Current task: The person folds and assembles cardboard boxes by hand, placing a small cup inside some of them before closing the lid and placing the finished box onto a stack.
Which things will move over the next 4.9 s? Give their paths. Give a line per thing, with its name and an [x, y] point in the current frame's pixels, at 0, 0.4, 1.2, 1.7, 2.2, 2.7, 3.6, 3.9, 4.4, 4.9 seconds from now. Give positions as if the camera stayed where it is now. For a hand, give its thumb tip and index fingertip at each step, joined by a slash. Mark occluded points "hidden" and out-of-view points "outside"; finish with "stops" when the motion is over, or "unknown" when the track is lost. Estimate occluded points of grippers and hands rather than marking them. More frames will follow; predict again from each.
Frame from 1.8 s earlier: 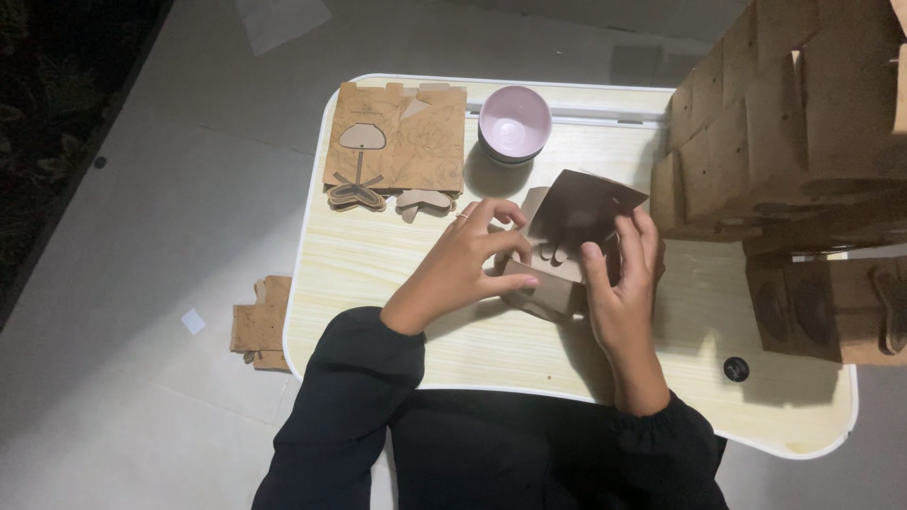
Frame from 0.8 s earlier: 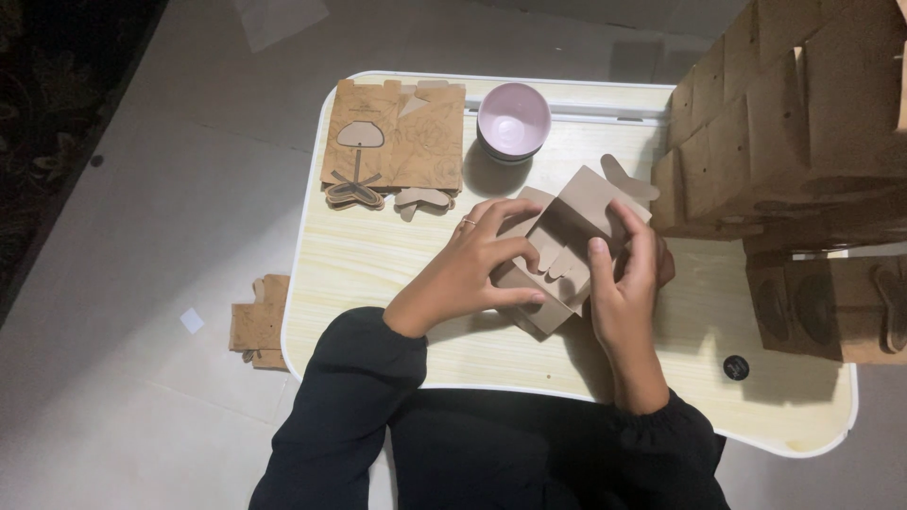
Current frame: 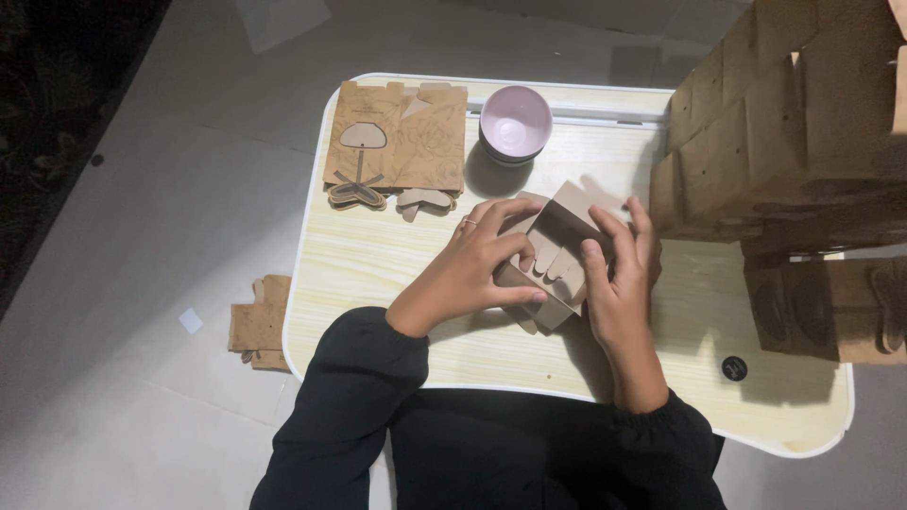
brown cardboard gift box with bow tabs: [561, 261] [565, 238] [566, 242] [561, 237] [556, 234] [559, 229] [567, 224] [562, 223] [554, 222] [551, 226]
small pink cup: [516, 122] [516, 122] [516, 122] [517, 114] [517, 120] [512, 98] [565, 216] [553, 215] stops
left hand: [548, 303]/[524, 269] [554, 278]/[527, 252] [540, 275]/[520, 251] [539, 264]/[521, 244] [536, 262]/[527, 240] [529, 262]/[521, 239] [532, 266]/[534, 242] [532, 267]/[534, 238] [492, 221]/[476, 184] [519, 251]/[489, 179]
right hand: [587, 244]/[593, 212] [612, 244]/[613, 226] [537, 157]/[516, 138] [534, 149]/[521, 135] [522, 142]/[512, 135] [527, 136]/[520, 120] [577, 254]/[571, 251] [609, 257]/[606, 247] [651, 226]/[642, 245] [593, 255]/[598, 220]

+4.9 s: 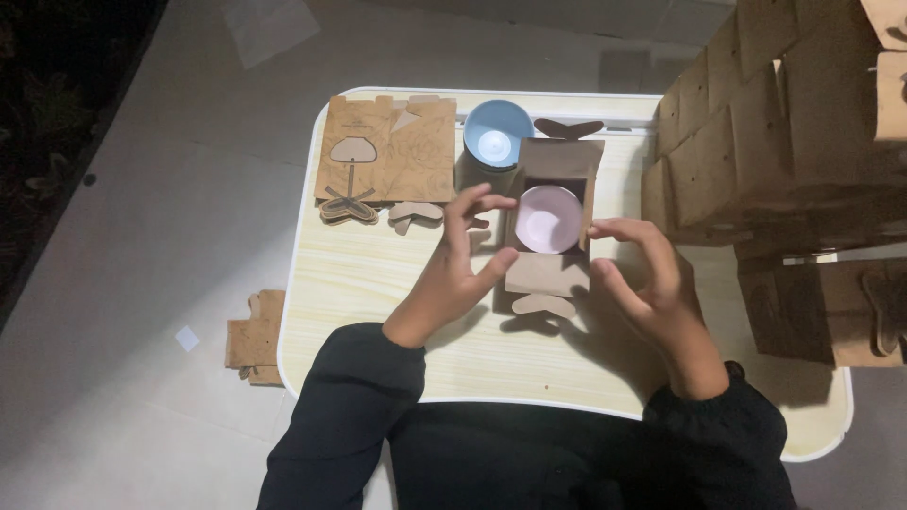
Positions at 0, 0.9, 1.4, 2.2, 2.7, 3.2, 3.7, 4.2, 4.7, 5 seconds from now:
brown cardboard gift box with bow tabs: [551, 231] [550, 233] [553, 226] [549, 226] [552, 225] [552, 252] [550, 259] [553, 256] [551, 252] [547, 250]
left hand: [520, 258]/[488, 186] [521, 268]/[530, 237] [530, 308]/[531, 240] [512, 243]/[511, 231] [509, 241]/[510, 209] [528, 264]/[545, 218] [525, 265]/[537, 253] [529, 267]/[551, 242] [542, 262]/[545, 246] [536, 253]/[537, 246]
right hand: [594, 259]/[598, 224] [583, 288]/[573, 241] [597, 273]/[577, 243] [586, 264]/[595, 264] [566, 268]/[604, 187] [596, 251]/[605, 201] [596, 246]/[592, 224] [592, 246]/[597, 208] [578, 239]/[569, 229] [565, 255]/[559, 244]

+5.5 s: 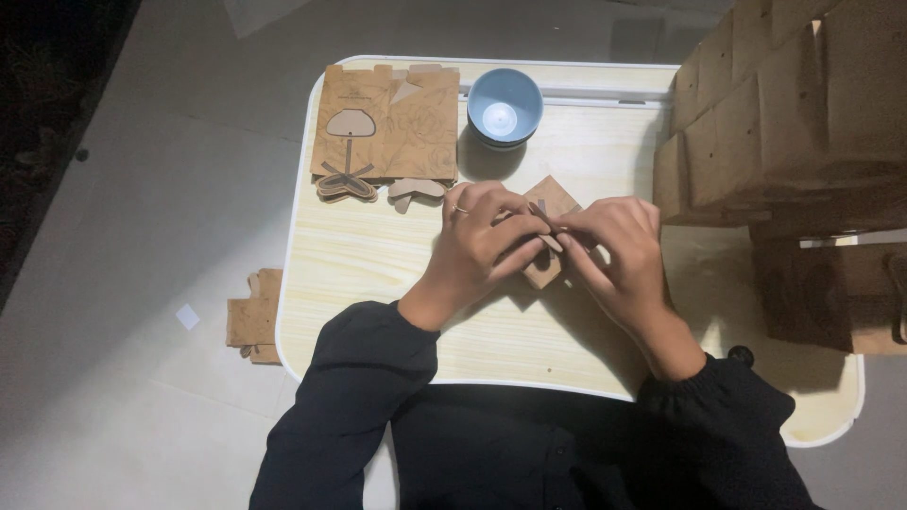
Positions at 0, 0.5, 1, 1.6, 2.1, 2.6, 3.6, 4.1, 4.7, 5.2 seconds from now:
left hand: [543, 242]/[541, 229] [533, 228]/[529, 221] [534, 229]/[526, 221] [543, 243]/[543, 229] [534, 236]/[534, 234] [528, 226]/[525, 228] [536, 237]/[532, 234] [527, 230]/[524, 218] [529, 237]/[517, 220] [545, 275]/[523, 193]
right hand: [560, 235]/[556, 221] [572, 236]/[570, 233] [568, 244]/[570, 238] [575, 238]/[569, 245] [571, 233]/[571, 226] [582, 233]/[581, 223] [577, 238]/[579, 226] [571, 241]/[567, 234] [516, 300]/[561, 239] [553, 280]/[583, 223]

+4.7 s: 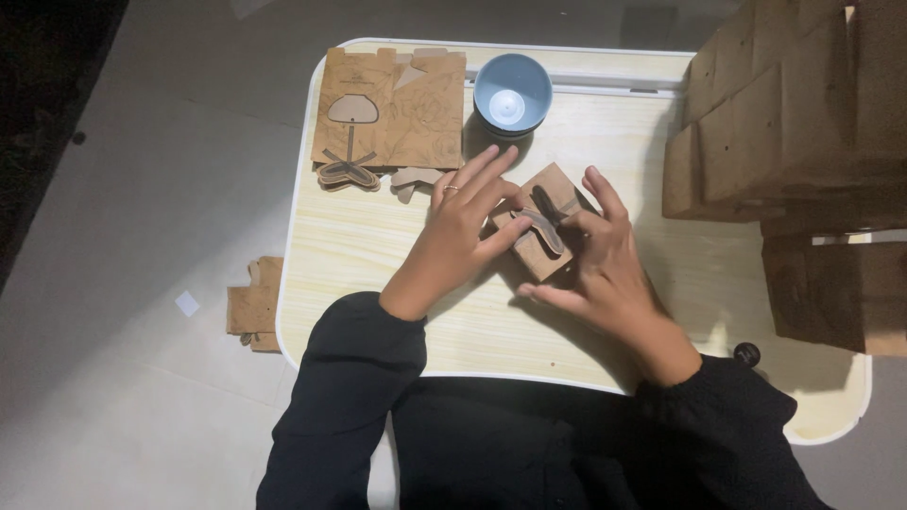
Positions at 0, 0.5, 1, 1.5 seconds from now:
brown cardboard gift box with bow tabs: [544, 222] [557, 216] [562, 227] [594, 242]
left hand: [533, 224]/[521, 207] [549, 264]/[528, 179] [553, 290]/[549, 180] [522, 321]/[551, 189]
right hand: [518, 289]/[566, 227] [557, 269]/[589, 211] [576, 271]/[581, 210] [596, 306]/[602, 236]

